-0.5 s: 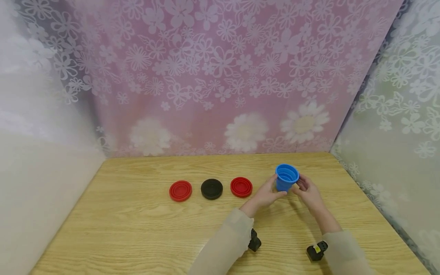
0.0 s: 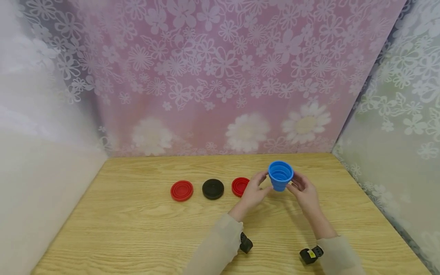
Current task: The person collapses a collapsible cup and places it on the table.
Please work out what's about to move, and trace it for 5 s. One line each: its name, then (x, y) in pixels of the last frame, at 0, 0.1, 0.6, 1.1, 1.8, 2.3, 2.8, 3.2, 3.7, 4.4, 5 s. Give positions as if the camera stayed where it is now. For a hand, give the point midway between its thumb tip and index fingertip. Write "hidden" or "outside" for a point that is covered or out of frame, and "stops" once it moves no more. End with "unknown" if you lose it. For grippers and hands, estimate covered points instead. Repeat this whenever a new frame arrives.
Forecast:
blue collapsible cup: (280, 175) (277, 175) (262, 178) (250, 184) (236, 185) (231, 186) (231, 188) (230, 189) (229, 191) (229, 188) (232, 182)
left hand: (275, 177) (272, 176) (257, 174) (247, 173) (232, 174) (227, 175) stops
right hand: (292, 177) (290, 177) (275, 176) (263, 173) (249, 173) (242, 173) (241, 176) (240, 177) (240, 177) (239, 177) (242, 174)

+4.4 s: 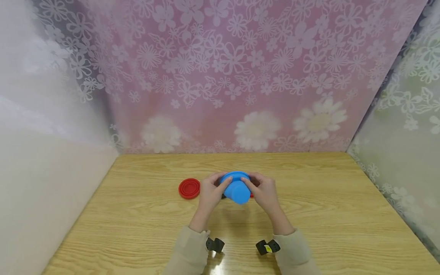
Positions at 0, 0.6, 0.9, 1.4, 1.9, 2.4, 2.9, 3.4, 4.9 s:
blue collapsible cup: (237, 188) (240, 182) (239, 181) (232, 178) (235, 179) (237, 185) (238, 186) (233, 176) (236, 178)
left hand: (236, 175) (234, 174) (234, 174) (227, 170) (231, 172) (233, 178) (234, 176) (228, 168) (230, 174)

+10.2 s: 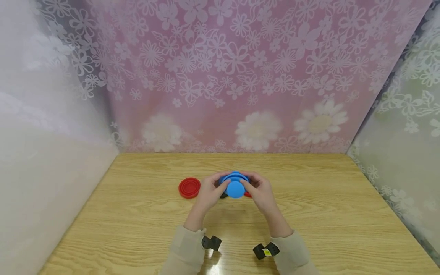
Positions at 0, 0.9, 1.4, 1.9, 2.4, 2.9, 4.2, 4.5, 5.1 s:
blue collapsible cup: (235, 185) (237, 183) (233, 181) (233, 181) (234, 181) (230, 175) (234, 177) (234, 178) (231, 174)
left hand: (236, 176) (236, 176) (233, 173) (231, 172) (233, 174) (228, 171) (225, 173) (227, 174) (226, 169)

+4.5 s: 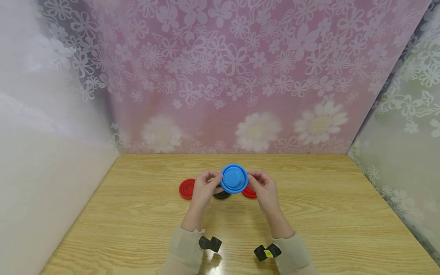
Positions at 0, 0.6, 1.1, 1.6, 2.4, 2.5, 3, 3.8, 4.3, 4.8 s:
blue collapsible cup: (234, 179) (230, 175) (233, 176) (234, 182) (234, 189) (234, 189) (233, 190) (234, 190) (235, 189) (237, 186)
left hand: (226, 175) (226, 170) (227, 171) (228, 177) (236, 177) (236, 177) (237, 178) (236, 178) (234, 175) (232, 179)
right hand: (252, 174) (246, 175) (248, 174) (249, 174) (245, 177) (244, 177) (242, 178) (242, 179) (245, 176) (248, 174)

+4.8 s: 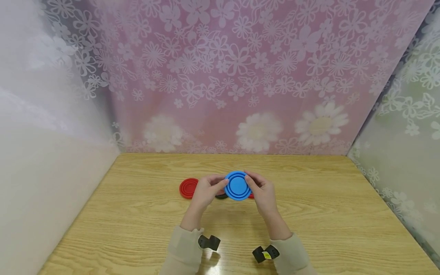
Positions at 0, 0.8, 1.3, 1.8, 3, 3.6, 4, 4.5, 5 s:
blue collapsible cup: (238, 186) (233, 180) (232, 181) (233, 179) (233, 179) (233, 178) (233, 177) (233, 177) (244, 181)
left hand: (233, 179) (227, 175) (228, 176) (227, 176) (226, 174) (226, 175) (226, 175) (227, 175) (239, 179)
right hand: (249, 174) (249, 176) (249, 176) (249, 176) (251, 175) (250, 176) (250, 174) (250, 174) (261, 178)

